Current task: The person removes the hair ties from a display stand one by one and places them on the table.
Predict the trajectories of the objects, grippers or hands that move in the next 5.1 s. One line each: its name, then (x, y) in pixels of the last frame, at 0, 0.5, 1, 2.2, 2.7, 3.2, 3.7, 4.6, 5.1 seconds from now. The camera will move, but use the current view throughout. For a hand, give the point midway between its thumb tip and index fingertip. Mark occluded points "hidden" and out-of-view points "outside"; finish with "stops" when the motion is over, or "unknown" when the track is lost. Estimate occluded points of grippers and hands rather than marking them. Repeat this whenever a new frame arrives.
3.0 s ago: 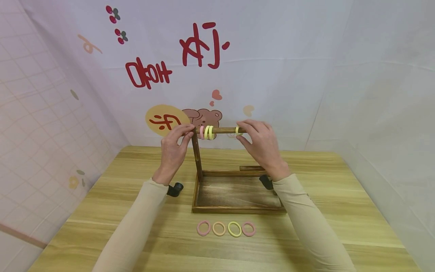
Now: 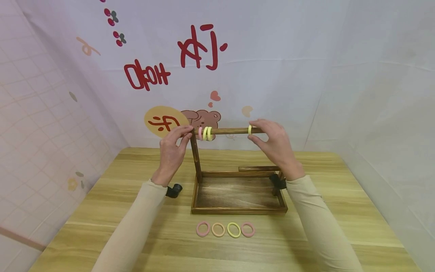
yellow hair tie: (249, 130) (252, 130) (256, 129) (264, 129) (267, 129) (271, 130) (273, 133) (272, 148) (269, 165)
right hand: (250, 131) (253, 130) (257, 129) (264, 129) (267, 129) (271, 131) (274, 134) (273, 151) (269, 167)

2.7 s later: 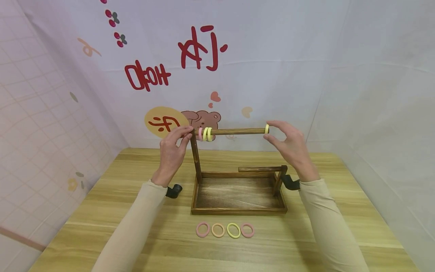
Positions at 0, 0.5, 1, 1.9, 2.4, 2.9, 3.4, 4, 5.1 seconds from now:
yellow hair tie: (267, 129) (271, 130) (273, 134) (271, 148) (268, 166) (264, 182) (261, 200) (262, 212) (262, 226)
right hand: (267, 130) (271, 131) (273, 135) (272, 151) (269, 167) (261, 185) (260, 203) (261, 215) (259, 229)

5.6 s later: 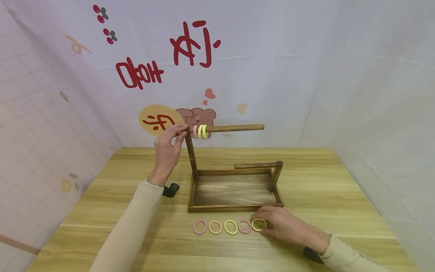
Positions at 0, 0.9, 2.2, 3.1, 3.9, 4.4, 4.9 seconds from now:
right hand: (257, 228) (254, 207) (226, 158) (209, 137) (205, 132) stops

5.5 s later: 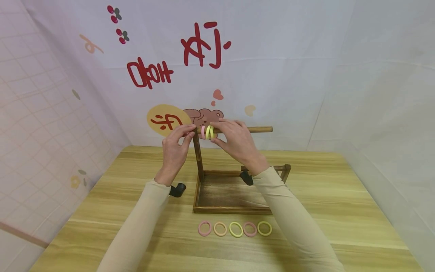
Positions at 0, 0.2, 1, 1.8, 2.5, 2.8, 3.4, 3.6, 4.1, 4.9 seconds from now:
yellow hair tie: (211, 132) (211, 132) (214, 132) (218, 130) (221, 130) (223, 130) (225, 131) (227, 131) (230, 130) (234, 130)
right hand: (211, 132) (212, 132) (213, 132) (218, 131) (221, 131) (223, 130) (225, 131) (227, 131) (230, 131) (234, 131)

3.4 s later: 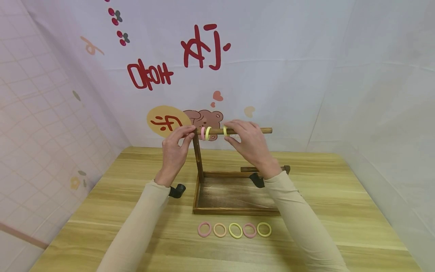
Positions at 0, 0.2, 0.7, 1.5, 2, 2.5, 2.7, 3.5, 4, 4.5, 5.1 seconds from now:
yellow hair tie: (225, 131) (226, 131) (229, 131) (234, 131) (237, 131) (239, 131) (239, 131) (243, 131) (246, 131) (248, 131) (251, 131)
right hand: (225, 132) (226, 132) (229, 132) (234, 132) (237, 132) (238, 132) (239, 132) (243, 132) (247, 131) (249, 131) (252, 131)

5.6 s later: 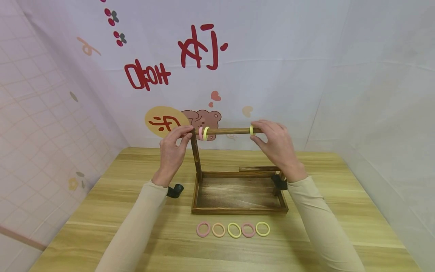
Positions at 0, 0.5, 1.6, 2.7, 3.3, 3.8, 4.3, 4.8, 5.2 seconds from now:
yellow hair tie: (251, 131) (254, 131) (258, 131) (263, 130) (267, 130) (271, 131) (277, 138) (280, 152) (283, 162)
right hand: (252, 131) (255, 131) (259, 131) (265, 131) (268, 130) (273, 132) (277, 138) (280, 152) (281, 163)

